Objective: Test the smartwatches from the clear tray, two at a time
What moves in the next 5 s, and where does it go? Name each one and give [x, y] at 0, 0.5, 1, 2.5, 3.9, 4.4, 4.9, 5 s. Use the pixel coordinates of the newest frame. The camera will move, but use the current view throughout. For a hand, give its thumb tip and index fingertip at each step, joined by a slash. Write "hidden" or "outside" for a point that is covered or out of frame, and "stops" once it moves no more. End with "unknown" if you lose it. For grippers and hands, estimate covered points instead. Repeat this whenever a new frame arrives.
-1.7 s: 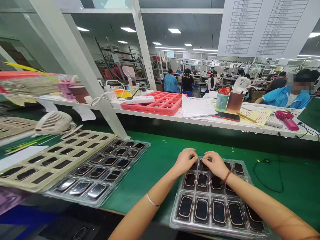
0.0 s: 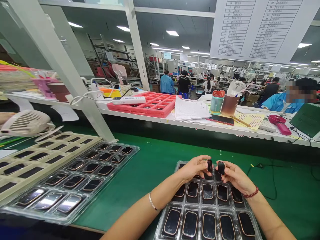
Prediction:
left hand: [210, 164]/[212, 158] [208, 170]/[212, 163] [210, 171]/[212, 163] [210, 168]/[211, 165] [208, 164]/[212, 163] [208, 167]/[211, 162] stops

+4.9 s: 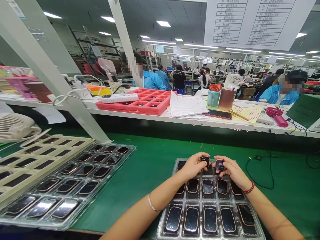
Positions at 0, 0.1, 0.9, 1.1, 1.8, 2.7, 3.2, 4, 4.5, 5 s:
right hand: [222, 162]/[215, 159] [221, 162]/[215, 161] [223, 162]/[217, 152] [223, 162]/[218, 153] [220, 163]/[217, 159] [221, 163]/[216, 158] [220, 164]/[215, 160] stops

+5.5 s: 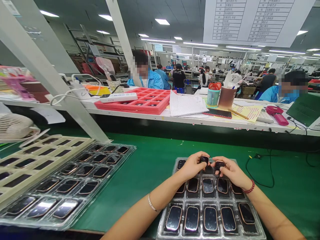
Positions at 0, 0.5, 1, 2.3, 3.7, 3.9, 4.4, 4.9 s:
right hand: [219, 169]/[213, 159] [219, 168]/[214, 160] [218, 170]/[213, 159] [221, 171]/[214, 158] [219, 165]/[214, 160] [221, 162]/[214, 160] [219, 168]/[214, 157] [218, 169]/[215, 162]

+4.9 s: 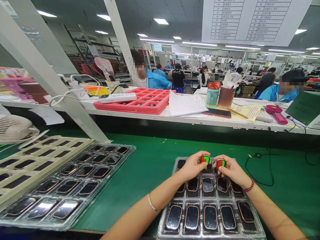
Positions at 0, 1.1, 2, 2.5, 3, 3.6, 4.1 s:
black smartwatch with rose-gold rim: [221, 164] [223, 163] [219, 163] [219, 160] [219, 161] [220, 161] [223, 157]
left hand: [208, 165]/[211, 156] [208, 166]/[213, 155] [206, 166]/[210, 158] [206, 169]/[209, 154] [207, 166]/[209, 155] [209, 168]/[209, 152] [207, 157]/[209, 153]
right hand: [217, 168]/[215, 161] [218, 166]/[217, 162] [219, 170]/[214, 159] [218, 169]/[215, 152] [218, 169]/[216, 154] [217, 170]/[216, 156] [224, 157]/[218, 154]

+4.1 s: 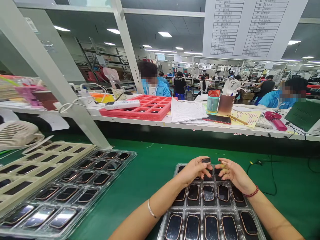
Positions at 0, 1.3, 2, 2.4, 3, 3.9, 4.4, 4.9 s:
black smartwatch with rose-gold rim: [206, 161] [207, 167] [207, 168] [207, 169] [207, 168] [211, 229] [190, 196] [205, 173]
black smartwatch with rose-gold rim: [223, 163] [222, 169] [222, 169] [222, 170] [222, 171] [223, 170] [227, 201] outside
left hand: [208, 164]/[210, 160] [208, 172]/[212, 162] [208, 173]/[213, 163] [209, 173]/[213, 164] [208, 173]/[212, 165] outside/[222, 221] [183, 231]/[205, 185] [208, 178]/[210, 165]
right hand: [225, 163]/[219, 160] [219, 174]/[217, 167] [219, 174]/[217, 167] [220, 174]/[217, 167] [219, 174]/[217, 169] [224, 167]/[218, 162] [239, 199]/[219, 187] outside/[212, 225]

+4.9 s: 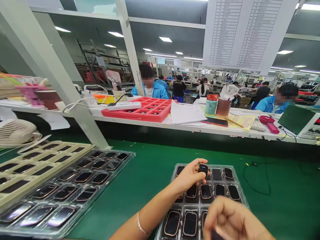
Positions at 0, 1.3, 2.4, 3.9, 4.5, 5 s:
black smartwatch with rose-gold rim: [203, 171] [196, 167] [200, 162] [203, 167] [198, 166] [206, 174]
black smartwatch with rose-gold rim: [216, 235] [227, 172] [212, 164] [208, 168] [212, 168] [225, 171]
left hand: [206, 176]/[207, 164] [194, 183]/[197, 159] [201, 163]/[203, 155] [204, 168]/[204, 163] [201, 168]/[202, 162] [208, 167]/[207, 169]
right hand: [226, 217]/[209, 208] [226, 182]/[221, 166] [213, 166]/[210, 155] [209, 172]/[206, 164] [212, 168]/[208, 163] [224, 170]/[221, 170]

